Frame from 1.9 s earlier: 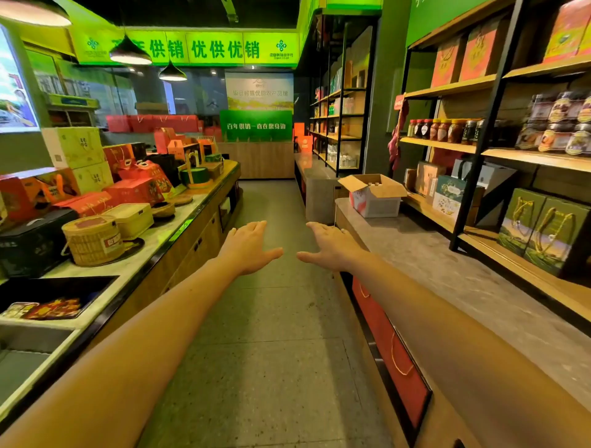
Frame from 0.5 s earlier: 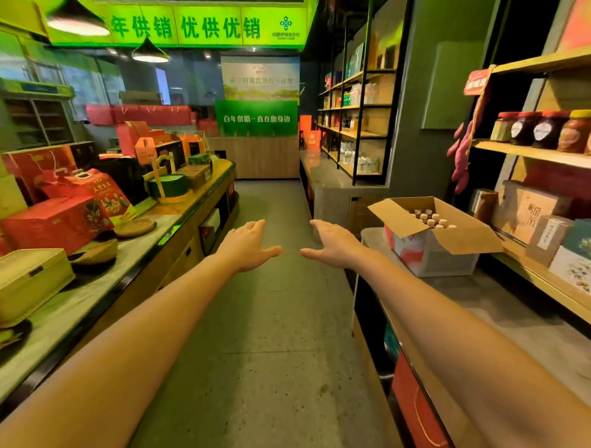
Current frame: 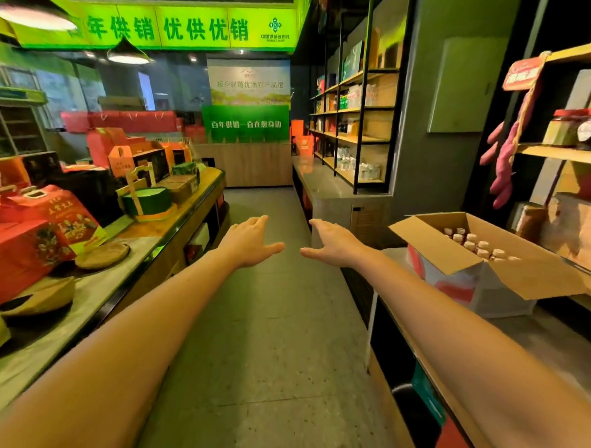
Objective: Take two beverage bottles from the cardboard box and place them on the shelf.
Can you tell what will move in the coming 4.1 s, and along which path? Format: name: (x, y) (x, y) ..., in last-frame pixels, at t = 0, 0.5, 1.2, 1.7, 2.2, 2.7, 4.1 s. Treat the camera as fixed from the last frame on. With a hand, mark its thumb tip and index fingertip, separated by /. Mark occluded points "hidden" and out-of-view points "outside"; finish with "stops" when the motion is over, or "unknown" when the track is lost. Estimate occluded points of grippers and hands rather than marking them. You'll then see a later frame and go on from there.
left hand: (286, 242)/(266, 210) (273, 205)/(261, 187) (344, 183)/(338, 171) (419, 194)/(423, 183) (463, 216)/(471, 211) (475, 241)/(477, 238) (475, 243)/(474, 240)
right hand: (297, 249)/(310, 216) (281, 207)/(291, 188) (351, 183)/(360, 172) (434, 196)/(449, 189) (480, 225)/(496, 226) (479, 241)/(486, 245) (478, 245)/(484, 249)

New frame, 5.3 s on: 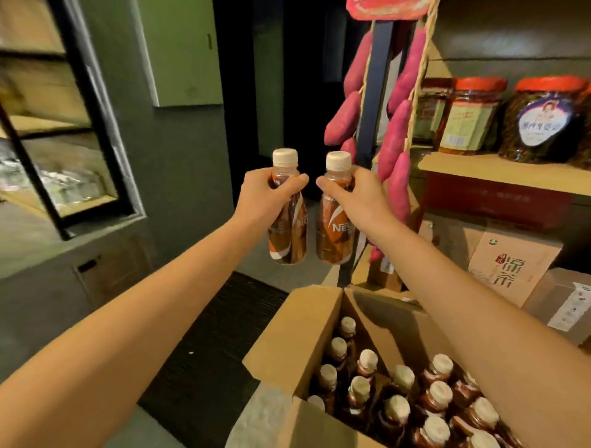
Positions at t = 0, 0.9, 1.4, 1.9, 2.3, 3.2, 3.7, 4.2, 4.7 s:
brown Nescafe coffee bottle: (287, 212) outside outside outside outside outside outside outside outside
brown Nescafe coffee bottle: (336, 212) outside outside outside outside outside outside outside outside
left hand: (304, 175)/(300, 185) outside outside outside outside outside outside outside outside
right hand: (318, 176)/(326, 173) outside outside outside outside outside outside outside outside/(1, 94)

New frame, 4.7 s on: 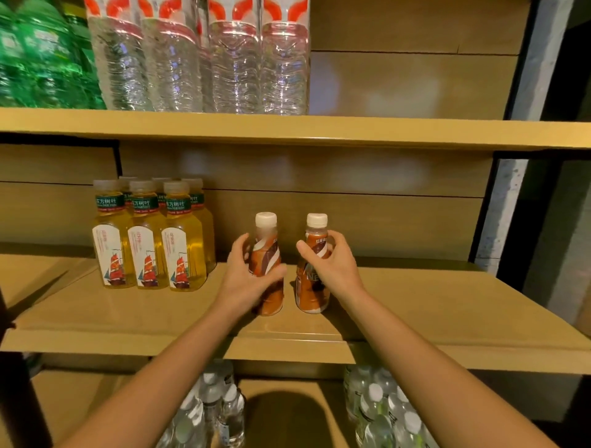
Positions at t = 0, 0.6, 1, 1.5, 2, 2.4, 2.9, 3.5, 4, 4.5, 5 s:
brown Nescafe coffee bottle: (266, 265) (266, 263) (266, 257) (261, 244) (263, 246) (266, 250) hidden hidden hidden hidden hidden
brown Nescafe coffee bottle: (314, 265) (312, 263) (300, 259) (293, 247) (296, 248) (296, 251) (296, 251) hidden hidden hidden hidden
left hand: (286, 266)/(251, 232) (276, 296)/(258, 268) (279, 289)/(260, 265) (272, 274)/(256, 253) (282, 277)/(252, 249) (336, 315)/(310, 279) outside unknown
right hand: (296, 244)/(319, 231) (298, 294)/(318, 269) (283, 288)/(306, 265) (276, 274)/(296, 257) (281, 274)/(316, 251) (343, 299)/(369, 279) outside unknown

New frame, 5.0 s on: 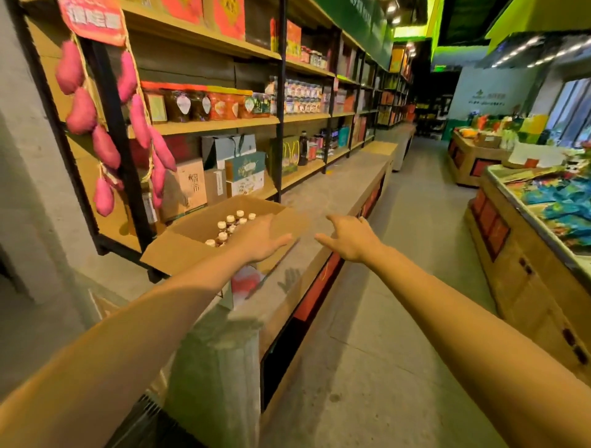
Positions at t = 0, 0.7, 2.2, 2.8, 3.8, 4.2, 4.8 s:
brown Nescafe coffee bottle: hidden hidden (221, 232) (222, 221) (205, 159) (225, 168) (345, 343)
brown Nescafe coffee bottle: hidden hidden (230, 228) (231, 213) (207, 152) (201, 160) (218, 295)
left hand: (290, 235)/(275, 218) (251, 194)/(243, 189) (228, 232)/(218, 235) (226, 217)/(219, 222) (201, 139)/(196, 141) (209, 140)/(216, 152) (304, 251)/(301, 286)
right hand: (313, 234)/(327, 213) (261, 196)/(256, 189) (228, 231)/(231, 230) (226, 213)/(229, 213) (201, 136)/(192, 137) (198, 133)/(184, 145) (233, 225)/(175, 267)

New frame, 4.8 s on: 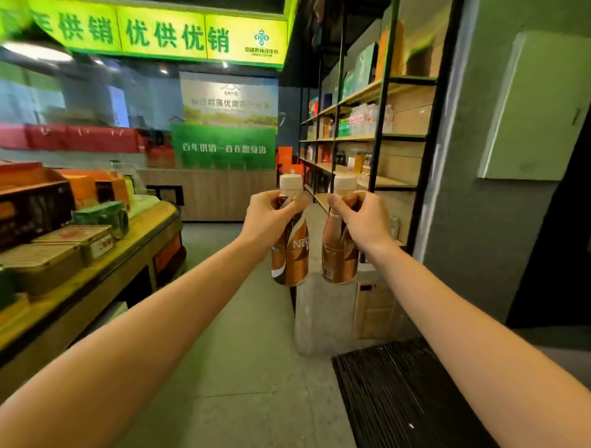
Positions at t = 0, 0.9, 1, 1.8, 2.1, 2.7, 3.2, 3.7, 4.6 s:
brown Nescafe coffee bottle: (290, 234) (225, 177) (228, 174) (246, 164) (266, 166) (307, 161) (329, 160) (345, 164) (353, 165)
brown Nescafe coffee bottle: (341, 233) (250, 179) (251, 176) (262, 167) (279, 168) (317, 163) (334, 162) (346, 163) (355, 166)
left hand: (307, 198)/(305, 206) (231, 163)/(230, 164) (233, 160)/(232, 161) (252, 157)/(252, 158) (271, 159)/(273, 160) (313, 155)/(314, 157) (334, 154)/(336, 156) (348, 157)/(353, 158) (352, 169)/(356, 167)
right hand: (327, 192)/(334, 201) (242, 161)/(247, 166) (243, 160)/(248, 165) (259, 156)/(262, 159) (277, 158)/(280, 161) (316, 155)/(319, 157) (336, 155)/(338, 156) (350, 157)/(353, 159) (352, 170)/(361, 167)

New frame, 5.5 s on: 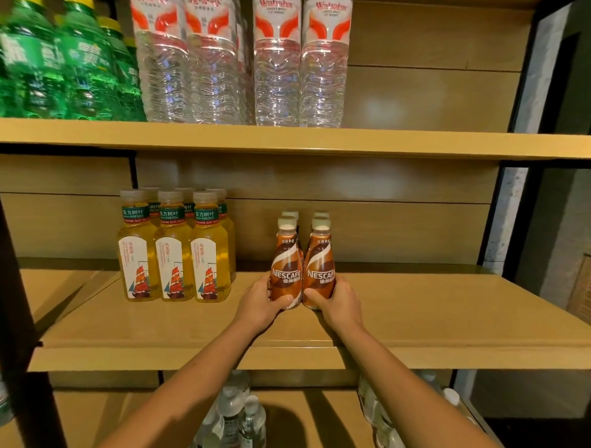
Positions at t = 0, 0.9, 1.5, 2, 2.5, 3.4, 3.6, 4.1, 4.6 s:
left hand: (295, 295)/(281, 271) (296, 292)/(264, 259) (517, 399)/(464, 311) unknown
right hand: (304, 288)/(323, 275) (311, 292)/(346, 266) (522, 379)/(562, 335) unknown

